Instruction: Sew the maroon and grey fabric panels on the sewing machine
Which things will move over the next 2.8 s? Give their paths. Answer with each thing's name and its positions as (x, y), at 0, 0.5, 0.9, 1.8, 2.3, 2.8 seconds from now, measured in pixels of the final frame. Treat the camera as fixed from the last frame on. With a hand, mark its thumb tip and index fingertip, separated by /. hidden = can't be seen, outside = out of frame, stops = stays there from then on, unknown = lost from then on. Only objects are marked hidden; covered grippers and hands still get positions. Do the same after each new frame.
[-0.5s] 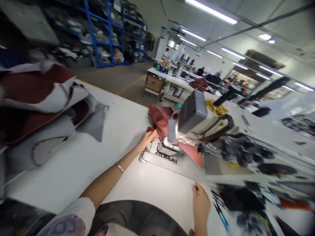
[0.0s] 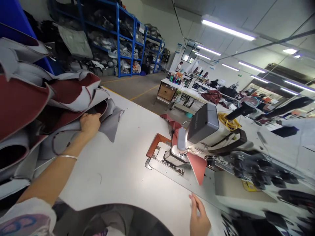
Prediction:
pointed maroon and grey panel: (74, 134) (134, 175) (135, 197) (156, 223) (178, 207) (184, 197)
left hand: (98, 116)/(98, 117) (138, 228)/(141, 227) (150, 210)/(166, 214) (168, 170)/(175, 170) (180, 161)/(174, 157) (181, 159)/(171, 155)
right hand: (194, 199)/(193, 196) (177, 186)/(177, 175) (175, 196)/(171, 187) (180, 177)/(176, 166) (183, 160)/(180, 162) (187, 157)/(185, 158)

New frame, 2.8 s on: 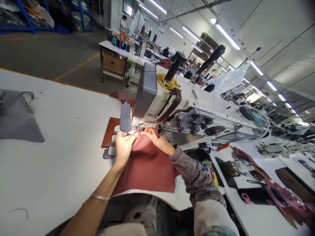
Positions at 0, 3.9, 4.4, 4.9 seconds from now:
pointed maroon and grey panel: (147, 165) (142, 156) (146, 152) (151, 149)
left hand: (138, 134)/(128, 134) (136, 143)/(139, 135) (139, 138)/(140, 136) (143, 140)/(142, 136)

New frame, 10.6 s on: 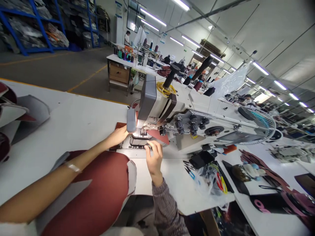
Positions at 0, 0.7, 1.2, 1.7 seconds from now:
rounded maroon and grey panel: (91, 193) (131, 203) (139, 180) (151, 164)
left hand: (135, 129)/(130, 133) (110, 172)/(113, 171) (139, 142)/(139, 144) (142, 137)/(134, 137)
right hand: (147, 147)/(147, 141) (165, 174)/(163, 165) (146, 144)/(143, 145) (150, 133)/(155, 139)

